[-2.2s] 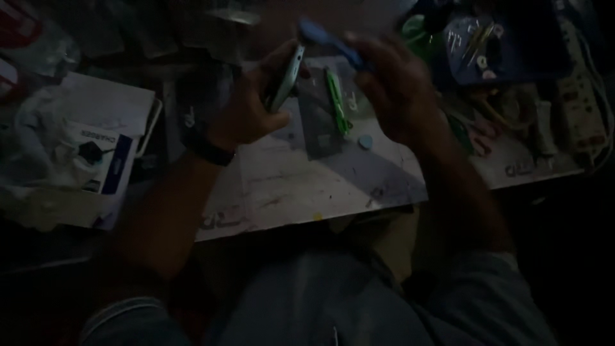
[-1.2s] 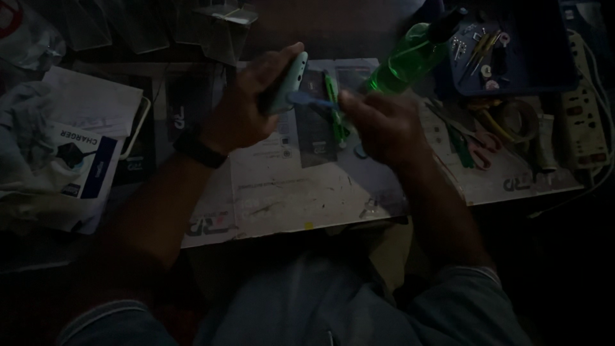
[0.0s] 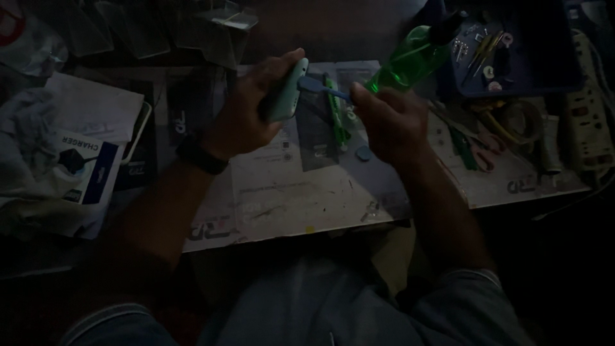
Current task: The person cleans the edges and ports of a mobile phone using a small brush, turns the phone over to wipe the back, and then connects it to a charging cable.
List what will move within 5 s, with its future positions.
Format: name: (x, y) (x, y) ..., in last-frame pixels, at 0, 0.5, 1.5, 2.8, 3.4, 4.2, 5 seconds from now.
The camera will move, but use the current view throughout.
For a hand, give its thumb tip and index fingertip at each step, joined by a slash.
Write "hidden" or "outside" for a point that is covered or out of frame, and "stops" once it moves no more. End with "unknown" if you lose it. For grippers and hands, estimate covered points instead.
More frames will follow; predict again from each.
blue toothbrush: (336, 93) (336, 89) (336, 84) (321, 89) (325, 92) (327, 89) (320, 99)
left hand: (284, 107)/(298, 53) (287, 109)/(298, 55) (284, 112)/(298, 56) (294, 118)/(294, 64) (294, 118)/(292, 68) (290, 116)/(294, 70) (288, 114)/(295, 71)
right hand: (352, 100)/(352, 82) (349, 100)/(345, 81) (355, 97)/(354, 74) (334, 118)/(331, 90) (337, 115)/(333, 89) (338, 113)/(335, 85) (339, 113)/(333, 91)

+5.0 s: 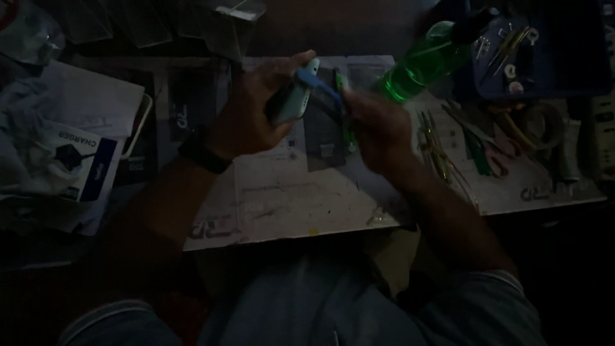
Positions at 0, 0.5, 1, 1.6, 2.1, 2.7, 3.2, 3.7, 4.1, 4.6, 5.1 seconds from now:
mint green smartphone: (294, 94) (295, 91) (289, 94) (290, 91) (291, 89) (288, 84) (288, 88) (290, 88) (289, 89) (283, 84) (283, 88)
blue toothbrush: (332, 93) (352, 76) (338, 79) (331, 95) (326, 111) (329, 109) (339, 88) (352, 70) (336, 82) (345, 76) (342, 80)
left hand: (296, 107)/(306, 63) (292, 110)/(304, 56) (296, 109)/(305, 55) (295, 106)/(304, 53) (293, 105)/(302, 49) (289, 104)/(302, 45) (292, 104)/(302, 48) (289, 108)/(304, 51) (289, 109)/(305, 49) stops
right hand: (350, 109)/(346, 86) (363, 102)/(366, 78) (355, 106)/(356, 83) (345, 114)/(341, 96) (351, 117)/(343, 97) (348, 115)/(344, 96) (360, 103)/(357, 75) (359, 98)/(364, 73) (357, 99)/(355, 74) (365, 96)/(361, 72) (364, 97)/(358, 73)

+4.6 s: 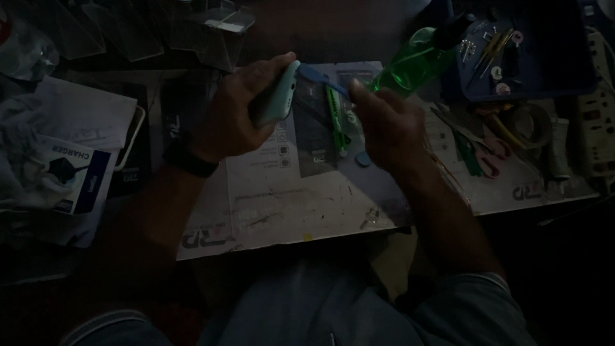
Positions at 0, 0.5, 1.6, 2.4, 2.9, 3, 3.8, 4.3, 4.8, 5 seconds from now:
mint green smartphone: (276, 95) (277, 99) (276, 101) (277, 100) (275, 102) (276, 104) (277, 103) (275, 100) (284, 104) (279, 107)
blue toothbrush: (335, 86) (332, 90) (329, 97) (341, 83) (333, 87) (331, 94) (331, 93) (325, 102) (309, 98) (321, 100)
left hand: (280, 112)/(290, 57) (281, 115)/(292, 59) (279, 114)/(292, 62) (281, 113)/(289, 61) (278, 117)/(292, 68) (278, 117)/(292, 67) (277, 117)/(292, 66) (277, 116)/(289, 62) (283, 123)/(298, 72) (282, 121)/(295, 73)
right hand: (356, 105)/(350, 81) (354, 105)/(347, 83) (353, 109)/(347, 84) (362, 102)/(361, 78) (353, 112)/(347, 84) (354, 108)/(349, 80) (353, 109)/(348, 83) (349, 119)/(341, 95) (336, 119)/(329, 95) (337, 121)/(333, 96)

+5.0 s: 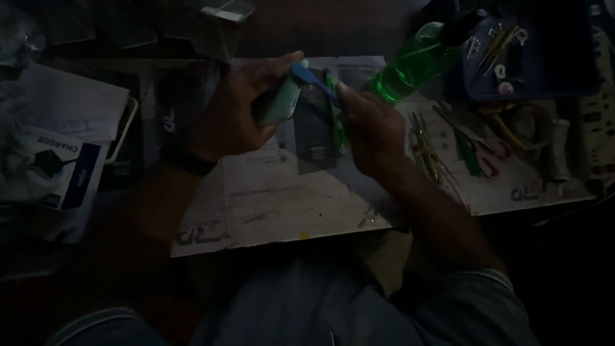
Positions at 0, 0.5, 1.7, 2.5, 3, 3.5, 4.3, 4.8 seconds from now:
mint green smartphone: (281, 96) (279, 92) (273, 90) (278, 86) (275, 120) (259, 136) (260, 120) (262, 125)
blue toothbrush: (325, 89) (313, 110) (318, 86) (321, 95) (318, 74) (310, 92) (261, 163) (309, 78)
left hand: (283, 111)/(298, 60) (280, 110)/(293, 51) (282, 116)/(291, 50) (284, 112)/(293, 51) (286, 122)/(308, 96) (254, 67)/(308, 93) (254, 62)/(299, 94) (273, 97)/(302, 96)
right hand: (341, 112)/(338, 85) (334, 121)/(327, 103) (333, 113)/(332, 93) (341, 106)/(341, 84) (340, 93)/(337, 69) (337, 105)/(330, 87) (304, 151)/(284, 140) (336, 95)/(327, 76)

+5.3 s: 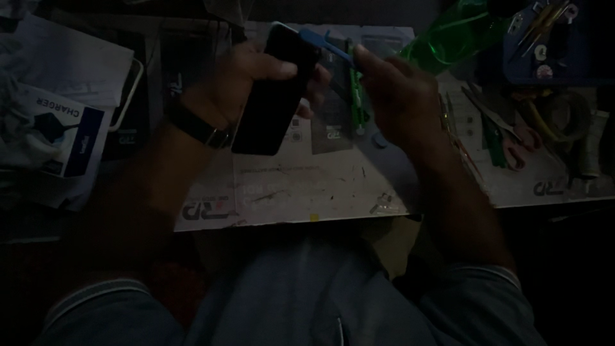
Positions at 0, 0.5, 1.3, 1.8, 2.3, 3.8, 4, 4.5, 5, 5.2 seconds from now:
mint green smartphone: (277, 90) (269, 87) (271, 91) (272, 89) (279, 58) (293, 78) (294, 80) (293, 75) (296, 78) (291, 67)
blue toothbrush: (338, 52) (337, 70) (317, 111) (308, 139) (340, 81) (358, 42) (350, 47) (353, 44) (366, 29) (351, 35)
left hand: (291, 70)/(318, 58) (286, 46)/(297, 46) (280, 34)/(297, 37) (279, 32)/(294, 36) (259, 17)/outside (305, 88)/(327, 10) (305, 90)/(328, 13) (305, 88)/(326, 8) (304, 79)/(324, 26) (302, 55)/(307, 31)
right hand: (364, 75)/(358, 45) (369, 81)/(358, 57) (356, 108)/(339, 98) (348, 120)/(329, 118) (344, 123)/(352, 63) (381, 61)/(386, 30) (379, 64)/(378, 37) (378, 68)/(378, 35) (388, 50)/(388, 22) (379, 62)/(377, 32)

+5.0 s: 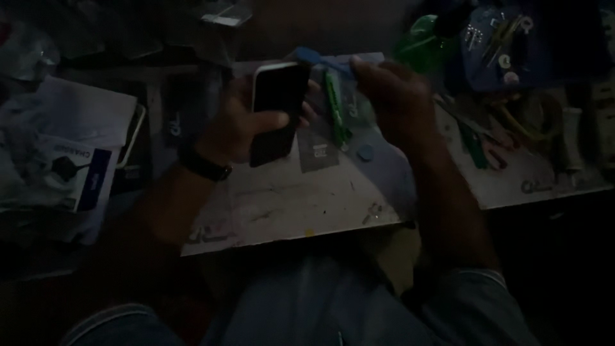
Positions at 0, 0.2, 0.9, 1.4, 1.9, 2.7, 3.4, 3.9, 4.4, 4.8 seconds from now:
mint green smartphone: (279, 112) (276, 103) (256, 121) (261, 135) (264, 134) (260, 129) (253, 136) (277, 130) (291, 113) (300, 113)
blue toothbrush: (335, 65) (324, 72) (295, 104) (301, 102) (309, 93) (308, 98) (298, 110) (329, 86) (328, 89) (341, 87)
left hand: (286, 113)/(298, 68) (283, 93)/(286, 72) (214, 62)/(300, 110) (253, 75)/(312, 123) (255, 76)/(316, 124) (254, 72)/(312, 124) (252, 88)/(300, 118) (264, 90)/(285, 88) (280, 94)/(279, 67) (287, 121)/(297, 82)
right hand: (358, 80)/(352, 59) (352, 90)/(344, 67) (330, 106)/(319, 86) (333, 102)/(324, 86) (338, 100)/(331, 83) (338, 102)/(330, 87) (324, 122)/(312, 113) (346, 100)/(343, 81) (325, 122)/(320, 98) (328, 119)/(329, 99)

